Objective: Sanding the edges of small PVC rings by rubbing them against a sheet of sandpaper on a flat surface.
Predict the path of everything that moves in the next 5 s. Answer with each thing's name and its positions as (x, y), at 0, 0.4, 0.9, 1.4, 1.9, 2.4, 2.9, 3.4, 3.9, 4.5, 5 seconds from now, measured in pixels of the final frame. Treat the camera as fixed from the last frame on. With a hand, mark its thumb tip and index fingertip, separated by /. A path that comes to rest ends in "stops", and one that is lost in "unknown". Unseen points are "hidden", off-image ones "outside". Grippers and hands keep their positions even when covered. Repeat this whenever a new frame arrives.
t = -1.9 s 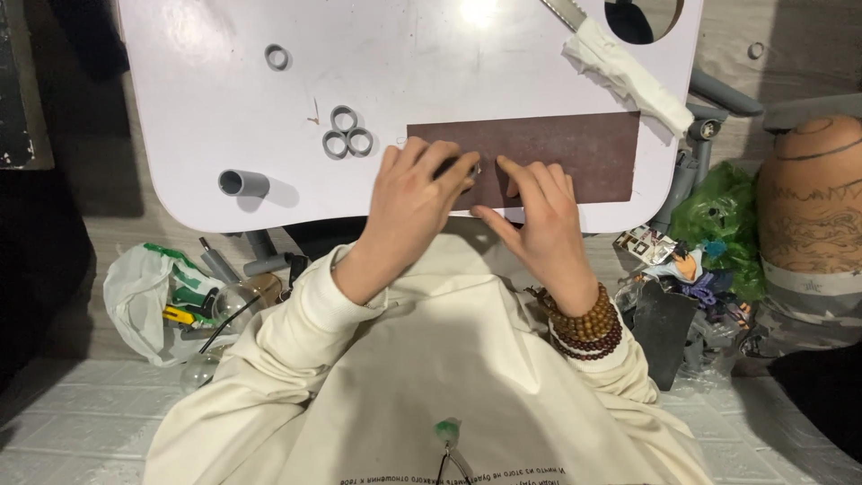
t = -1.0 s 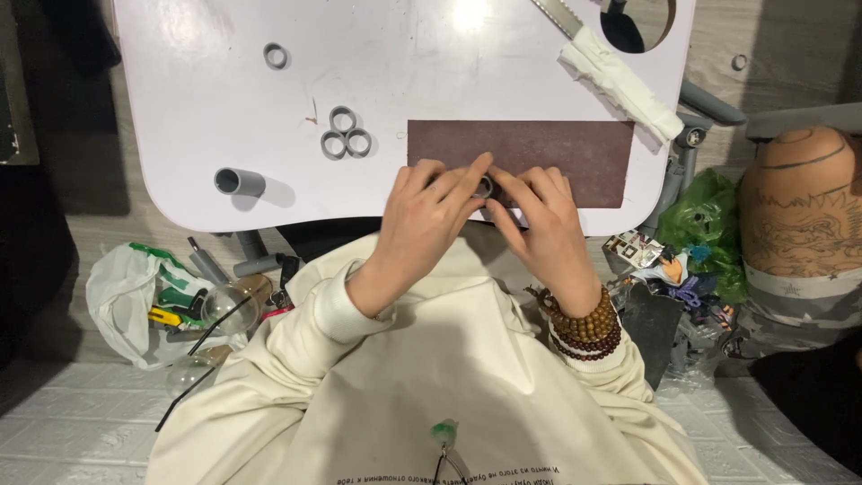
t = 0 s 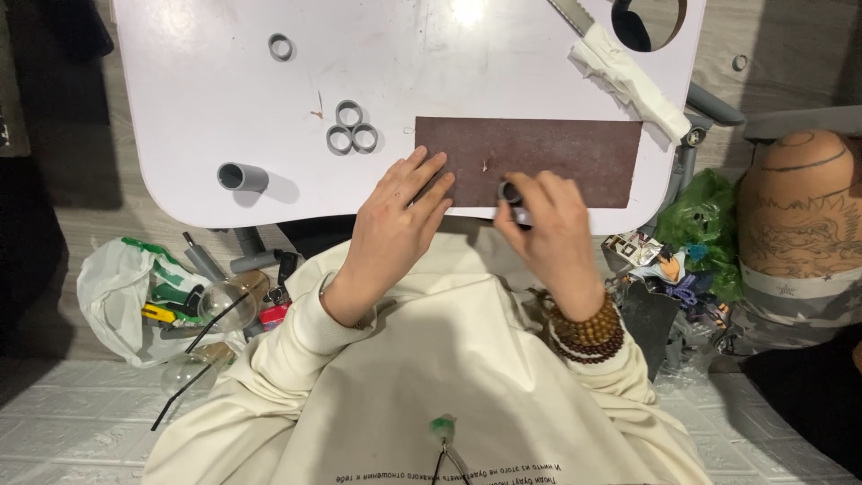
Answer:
short gray PVC ring: (510, 193) (511, 195) (515, 196) (515, 198) (507, 197) (498, 200) (491, 192) (471, 220) (472, 221) (521, 224) (500, 221)
left hand: (451, 197)/(453, 175) (459, 200)/(451, 176) (458, 197)/(456, 173) (456, 197)/(456, 173) (456, 198)/(457, 176) (460, 200)/(462, 172) (453, 200)/(454, 166) (441, 226)/(440, 199) (440, 231)/(442, 206) (459, 233)/(445, 210) (452, 226)/(449, 192)
right hand: (507, 200)/(509, 174) (511, 200)/(505, 176) (514, 204)/(510, 181) (512, 207)/(509, 183) (506, 203)/(501, 181) (500, 208)/(493, 183) (485, 204)/(487, 171) (466, 236)/(463, 203) (468, 239)/(465, 206) (518, 227)/(513, 208) (502, 229)/(497, 206)

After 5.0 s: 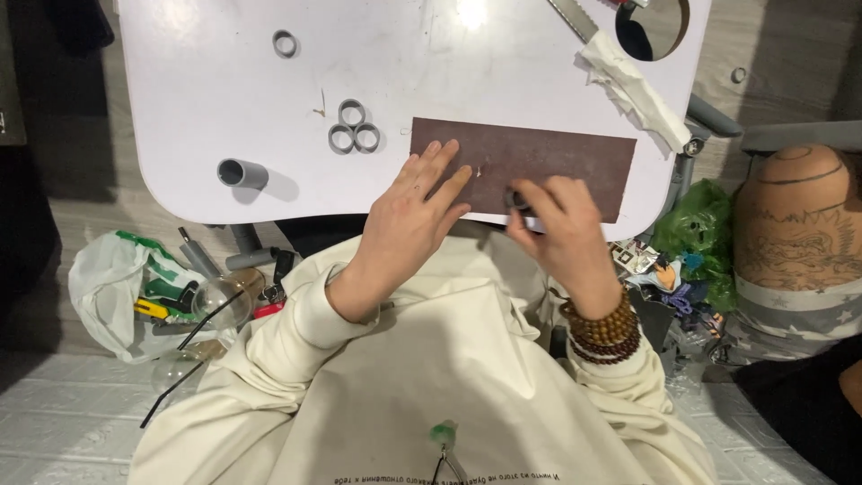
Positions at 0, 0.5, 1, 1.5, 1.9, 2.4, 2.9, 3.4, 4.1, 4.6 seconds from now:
short gray PVC ring: (517, 199) (489, 202) (504, 194) (520, 184) (514, 199) (510, 211) stops
cluster of three gray PVC rings: (353, 129) (353, 129) (353, 129) (370, 135) (453, 171) (482, 209) (477, 207) (481, 208) (484, 207) (489, 204)
left hand: (471, 201)/(468, 168) (467, 201)/(468, 168) (468, 202)/(467, 169) (390, 159)/(373, 113) (434, 184)/(451, 167) (489, 235)/(497, 200) (482, 222)/(495, 205) (482, 224)/(494, 208) (485, 223)/(494, 205) (489, 219)/(497, 202)
right hand: (518, 208)/(515, 183) (483, 206)/(481, 187) (496, 199)/(494, 175) (518, 198)/(526, 166) (509, 209)/(513, 182) (508, 217)/(501, 194) (504, 226)/(504, 200) stops

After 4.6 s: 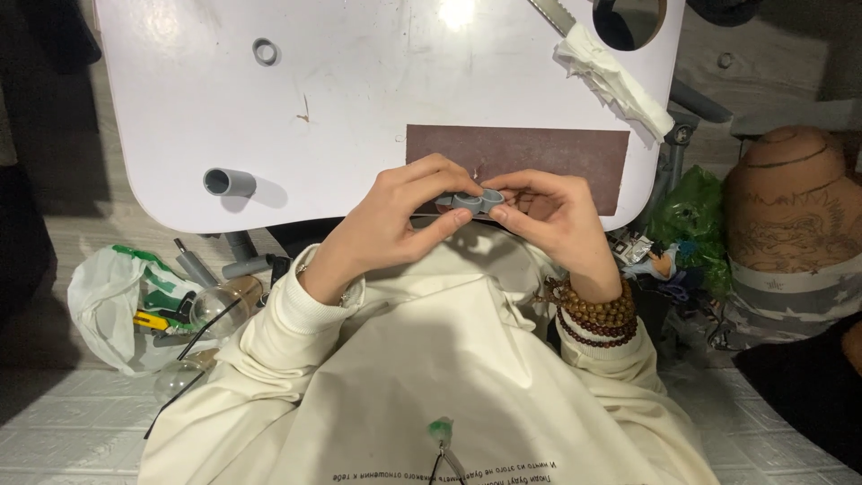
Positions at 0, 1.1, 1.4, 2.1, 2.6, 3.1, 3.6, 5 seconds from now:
short gray PVC ring: (492, 201) (540, 161) (540, 160) (510, 156) (542, 151) (546, 147) (510, 156) (502, 162)
cluster of three gray PVC rings: (459, 201) (435, 137) (431, 137) (430, 144) stops
brown sandpaper sheet: (515, 170) (506, 154) (504, 155) (505, 156) (502, 157) (502, 156) (502, 159) (510, 159)
left hand: (470, 212)/(479, 194) (466, 179)/(456, 152) (471, 181)/(465, 150) (476, 192)/(463, 155) (479, 190)/(462, 155) (475, 189)/(461, 154) (476, 193)/(464, 155) (481, 198)/(465, 138)
right hand: (490, 215)/(486, 188) (532, 166)/(546, 147) (527, 166)/(542, 143) (499, 163)/(514, 140) (529, 158)/(545, 134) (530, 152)/(545, 128) (504, 165)/(522, 131) (492, 168)/(501, 148)

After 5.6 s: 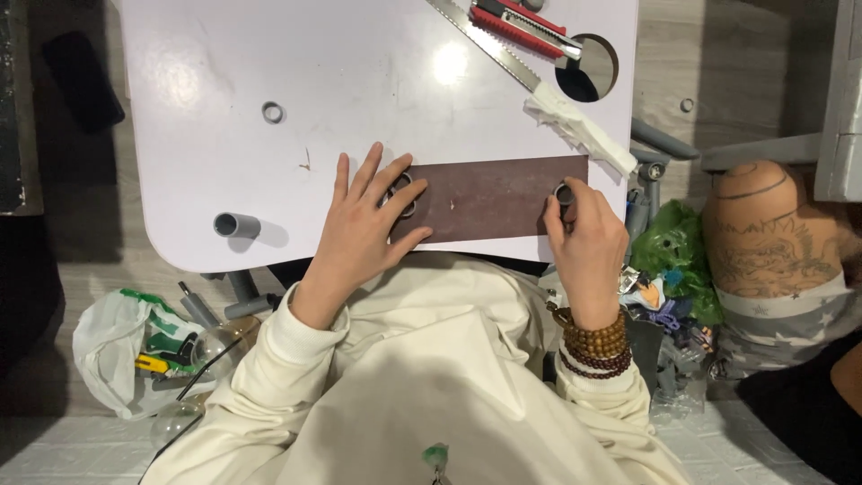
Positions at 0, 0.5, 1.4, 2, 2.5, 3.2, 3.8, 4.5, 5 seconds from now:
short gray PVC ring: (564, 195) (511, 193) (512, 188) (476, 199) (527, 181) (494, 205) (495, 209) (514, 203) (448, 204)
right hand: (556, 196)/(567, 180) (501, 198)/(510, 179) (500, 191)/(510, 175) (466, 202)/(472, 185) (516, 184)/(528, 167) (483, 210)/(492, 192) (483, 212)/(492, 194) (501, 208)/(513, 189) (437, 212)/(444, 192)

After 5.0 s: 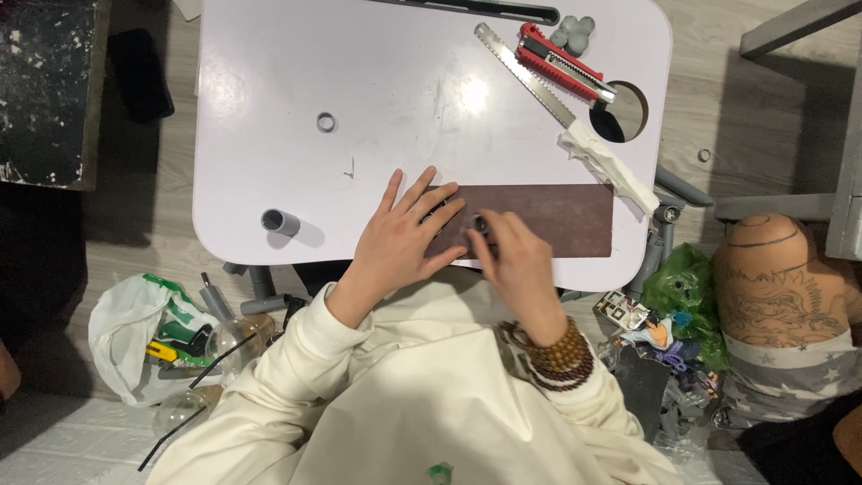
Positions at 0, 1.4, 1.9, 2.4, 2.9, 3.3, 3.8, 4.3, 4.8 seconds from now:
short gray PVC ring: (481, 225) (484, 233) (511, 227) (481, 248) (471, 252) (467, 253) (489, 243) (489, 238) (510, 219)
left hand: (467, 249)/(464, 200) (466, 252)/(462, 201) (465, 249)/(462, 202) (445, 233)/(465, 201) (450, 238)/(465, 203) (448, 239)/(465, 204) (447, 238)/(464, 205) (448, 235)/(463, 204) (465, 237)/(461, 201)
right hand: (470, 231)/(479, 214) (476, 236)/(484, 220) (501, 232)/(511, 216) (472, 253)/(481, 235) (462, 258)/(469, 238) (458, 259)/(468, 240) (482, 248)/(490, 230) (477, 242)/(489, 225) (497, 223)/(511, 208)

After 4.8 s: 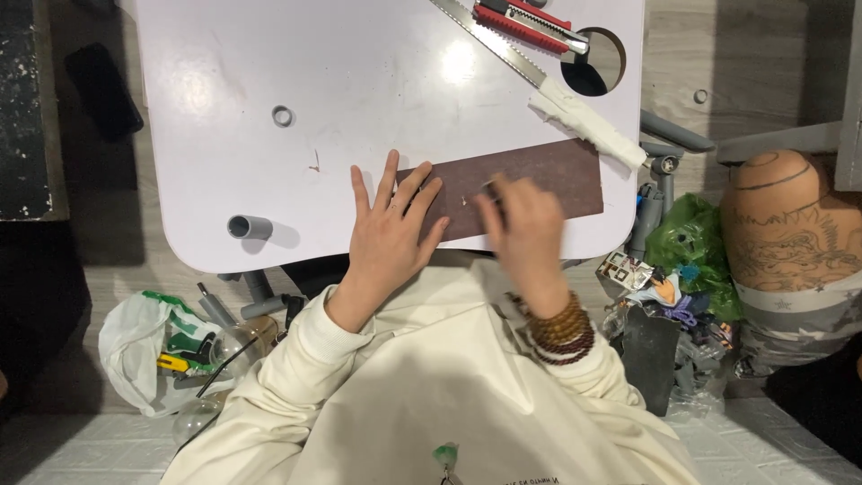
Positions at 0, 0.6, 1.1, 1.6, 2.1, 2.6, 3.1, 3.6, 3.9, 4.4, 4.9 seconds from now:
short gray PVC ring: (493, 191) (478, 184) (561, 168) (510, 186) (488, 165) (524, 169) (479, 180) (457, 201) (455, 204) (434, 198) (437, 200)
cluster of three gray PVC rings: (407, 193) (408, 193) (406, 196) (402, 206) (400, 207) (410, 195) (396, 207) (373, 191) (352, 172) stops
left hand: (448, 216)/(439, 180) (446, 218)/(439, 181) (451, 224)/(440, 182) (449, 235)/(436, 183) (446, 236)/(434, 180) (462, 226)/(450, 175) (443, 234)/(428, 184) (399, 207)/(387, 167) (433, 228)/(419, 180) (419, 233)/(410, 181) (421, 227)/(423, 178)
right hand: (480, 197)/(492, 180) (460, 189)/(477, 176) (538, 166)/(566, 166) (506, 197)/(503, 174) (462, 160)/(495, 170) (511, 173)/(525, 157) (473, 190)/(476, 167) (452, 211)/(450, 187) (448, 215)/(451, 189) (427, 206)/(429, 183) (436, 217)/(434, 191)

